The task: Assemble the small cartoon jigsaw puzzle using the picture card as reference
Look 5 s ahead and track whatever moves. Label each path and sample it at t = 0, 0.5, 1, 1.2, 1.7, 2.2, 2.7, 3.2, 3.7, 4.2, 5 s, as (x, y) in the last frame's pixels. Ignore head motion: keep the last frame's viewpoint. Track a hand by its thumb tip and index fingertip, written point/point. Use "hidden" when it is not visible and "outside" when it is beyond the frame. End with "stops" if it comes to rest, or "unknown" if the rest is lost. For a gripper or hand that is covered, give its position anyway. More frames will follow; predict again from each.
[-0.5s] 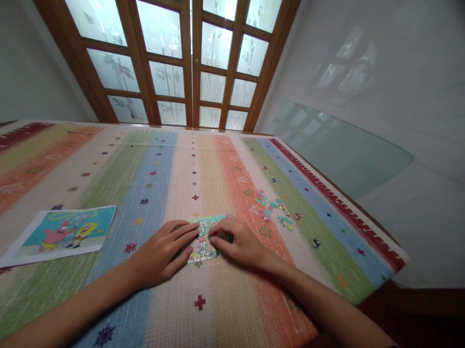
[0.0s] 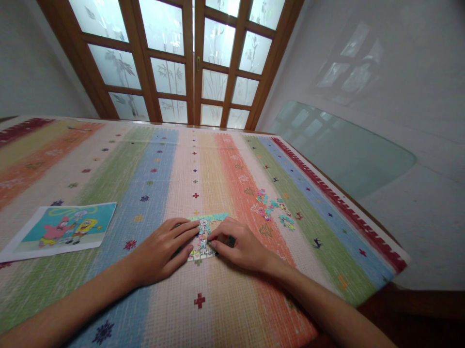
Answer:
right hand: (213, 244)/(209, 244) (211, 250)/(206, 254) (216, 245)/(210, 249) (216, 249)/(210, 252) (216, 252)/(208, 256) (214, 254)/(205, 257) (212, 254)/(207, 255) (218, 257)/(212, 261) (214, 266)/(207, 260) (213, 265)/(206, 255) (231, 235)/(230, 236)

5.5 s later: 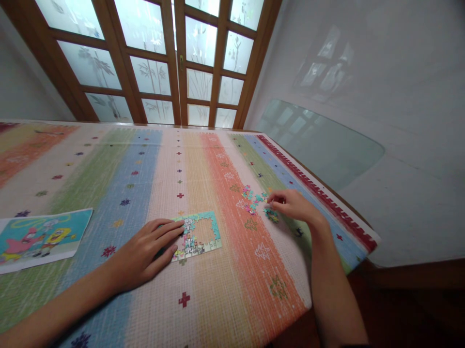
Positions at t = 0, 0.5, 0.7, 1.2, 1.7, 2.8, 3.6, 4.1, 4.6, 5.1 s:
small turquoise patterned puzzle piece: hidden hidden (264, 194) (264, 194) (268, 192) (237, 200) (190, 234) stops
right hand: (271, 205)/(268, 208) (271, 207)/(266, 210) (278, 199)/(270, 199) (269, 194)/(261, 190) (270, 193)/(264, 191) (237, 202)/(241, 201) (195, 235)/(190, 239) (197, 233)/(193, 238) (195, 252)/(190, 242) (196, 252)/(190, 242)

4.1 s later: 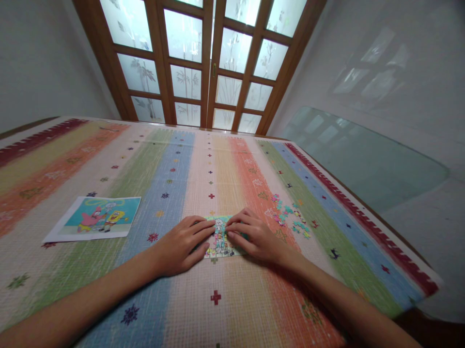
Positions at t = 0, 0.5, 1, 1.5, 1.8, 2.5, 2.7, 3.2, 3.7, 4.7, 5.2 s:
right hand: (229, 235)/(223, 238) (227, 252)/(221, 242) (227, 253)/(220, 241) (226, 254)/(220, 241) (226, 254)/(220, 241) (224, 254)/(219, 243) (224, 255)/(219, 243) (233, 240)/(229, 224) (263, 212)/(255, 224) (225, 251)/(217, 232) (226, 249)/(216, 231)

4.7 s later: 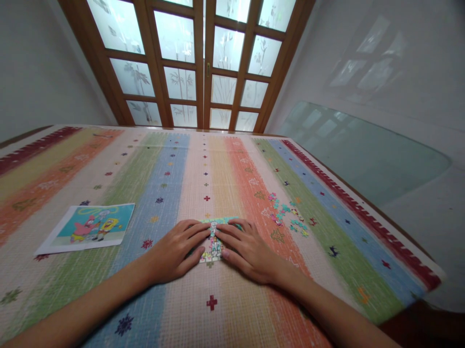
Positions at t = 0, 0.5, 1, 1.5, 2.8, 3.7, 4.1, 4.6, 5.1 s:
small light pink puzzle piece: (273, 217) (273, 217) (273, 217) (273, 217) (278, 220) (276, 220) (274, 219) (212, 239) (206, 237)
left hand: (203, 248)/(216, 234) (203, 247)/(214, 236) (202, 248)/(215, 234) (202, 247)/(214, 236) (200, 247)/(214, 231) (200, 246)/(205, 221) (200, 246)/(205, 222) stops
right hand: (221, 254)/(213, 235) (222, 253)/(212, 234) (223, 251)/(215, 231) (223, 253)/(213, 233) (284, 225)/(278, 221) (280, 224)/(279, 224) (275, 225)/(278, 225) (219, 239)/(214, 240) (211, 236)/(207, 237)

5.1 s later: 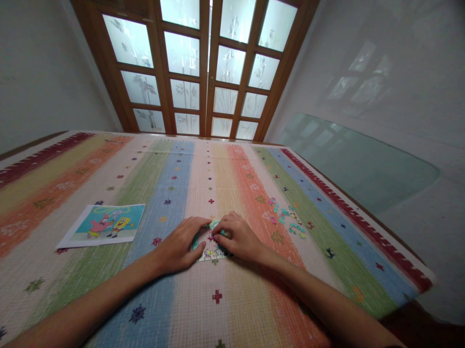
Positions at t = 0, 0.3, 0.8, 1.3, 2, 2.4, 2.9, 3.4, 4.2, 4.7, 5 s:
small bright pink puzzle piece: hidden hidden hidden hidden hidden (274, 216) (273, 217) (275, 221) (248, 223) (215, 236) (211, 239)
left hand: (203, 242)/(212, 226) (204, 242)/(213, 226) (205, 243)/(215, 239) (205, 244)/(216, 241) (205, 245)/(218, 241) (205, 245)/(218, 241) (206, 244)/(218, 242) (203, 239)/(213, 230) (201, 239)/(212, 229) (209, 244)/(211, 231) (211, 246)/(209, 237)
right hand: (216, 237)/(212, 237) (221, 240)/(217, 241) (222, 245)/(217, 246) (220, 251)/(215, 244) (216, 256)/(214, 243) (218, 259)/(214, 243) (275, 224)/(270, 220) (275, 224)/(277, 222) (248, 227)/(249, 223) (225, 254)/(214, 239) (221, 266)/(208, 242)

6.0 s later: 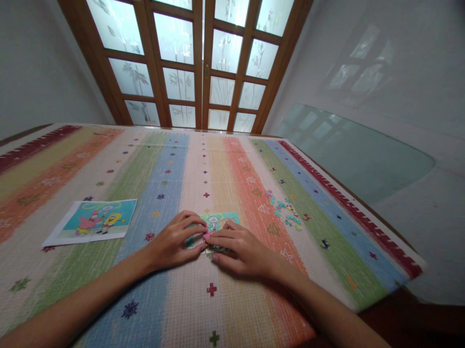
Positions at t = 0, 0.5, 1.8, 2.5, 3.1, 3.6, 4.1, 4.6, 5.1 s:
left hand: (205, 243)/(211, 236) (203, 244)/(212, 235) (202, 239)/(208, 235) (202, 240)/(208, 236) (204, 241)/(208, 235) (203, 241)/(208, 236) (202, 241)/(209, 235) (200, 237)/(208, 233) (204, 264)/(216, 254)
right hand: (213, 258)/(202, 248) (212, 258)/(204, 250) (210, 273)/(205, 248) (209, 273)/(204, 250) (210, 271)/(204, 247) (209, 266)/(205, 251) (210, 263)/(206, 249) (210, 263)/(206, 247) (223, 245)/(211, 236)

